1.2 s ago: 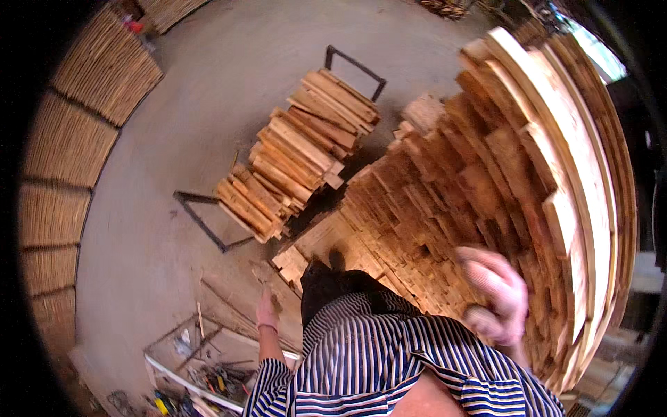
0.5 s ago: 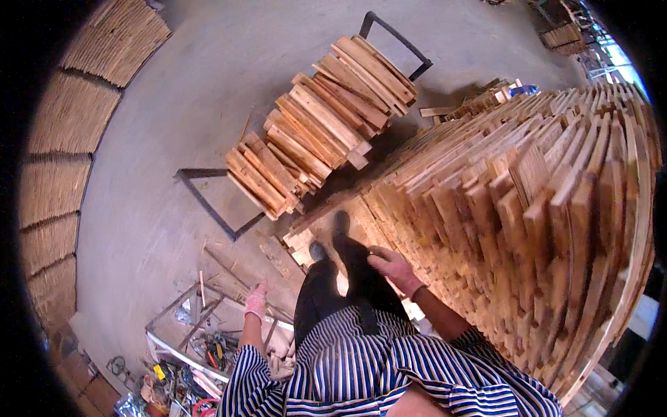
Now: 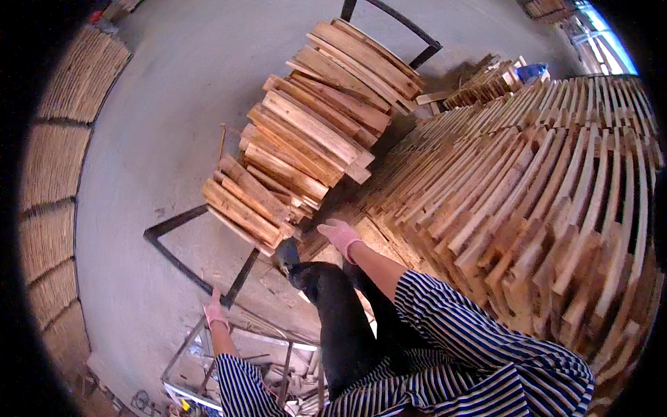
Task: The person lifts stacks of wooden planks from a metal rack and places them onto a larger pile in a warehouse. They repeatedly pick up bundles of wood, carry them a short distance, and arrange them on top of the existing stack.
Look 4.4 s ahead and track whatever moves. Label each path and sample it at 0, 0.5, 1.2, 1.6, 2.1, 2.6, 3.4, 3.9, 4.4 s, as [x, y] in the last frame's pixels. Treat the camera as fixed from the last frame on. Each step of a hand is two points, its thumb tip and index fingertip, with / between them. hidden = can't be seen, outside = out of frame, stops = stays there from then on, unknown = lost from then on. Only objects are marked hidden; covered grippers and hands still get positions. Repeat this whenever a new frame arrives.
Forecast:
wooden plank with dark knot: hidden [299, 143] [297, 151] [303, 152] [286, 157] [275, 159] [302, 162] [323, 142] [344, 36]
pale wooden plank: [311, 130] [311, 130] [308, 133] [314, 126] [299, 146] [290, 153] [322, 173] [337, 164] [345, 113]
left hand: [215, 287]/[220, 292] [225, 297]/[218, 305] [310, 165]/[305, 158] [303, 152]/[309, 155] [280, 162]/[290, 165] [282, 174]/[289, 175] [303, 150]/[312, 161] [318, 144]/[318, 159] [293, 97]/[311, 75]
right hand: [319, 227]/[327, 222] [339, 162]/[353, 151] [333, 158]/[339, 147] [336, 148]/[342, 137] [315, 173]/[325, 159] [305, 181]/[308, 179] [331, 175]/[319, 177] [340, 180]/[328, 181] [314, 133]/[326, 116]

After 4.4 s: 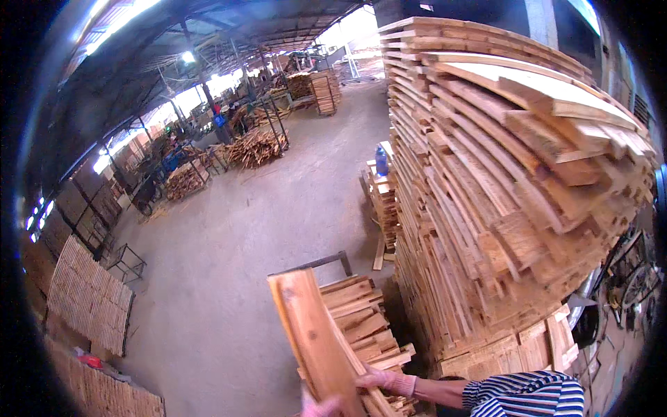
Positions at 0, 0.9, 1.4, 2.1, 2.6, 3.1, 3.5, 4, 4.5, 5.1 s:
wooden plank with dark knot: [315, 344] hidden hidden [580, 67] [584, 66] [572, 55] hidden hidden [533, 67] [546, 64]
light brown wooden plank: hidden hidden hidden hidden [481, 138] [481, 138] [481, 138] [524, 89] [519, 93] [519, 93]
yellowish wooden plank: hidden [576, 131] [568, 121] [584, 90] [607, 104] [570, 108] [610, 84] stops
pale wooden plank: [354, 365] hidden [623, 96] hidden hidden hidden hidden [608, 95] [581, 113] [550, 125]
left hand: [331, 385]/[324, 367] outside/[529, 9] [557, 57]/[525, 54] [502, 71]/[446, 62] [486, 63]/[447, 62] [464, 61]/[438, 66] [533, 70]/[503, 54] [629, 179]/[579, 98] [492, 58]/[470, 79] [506, 55]/[476, 78]

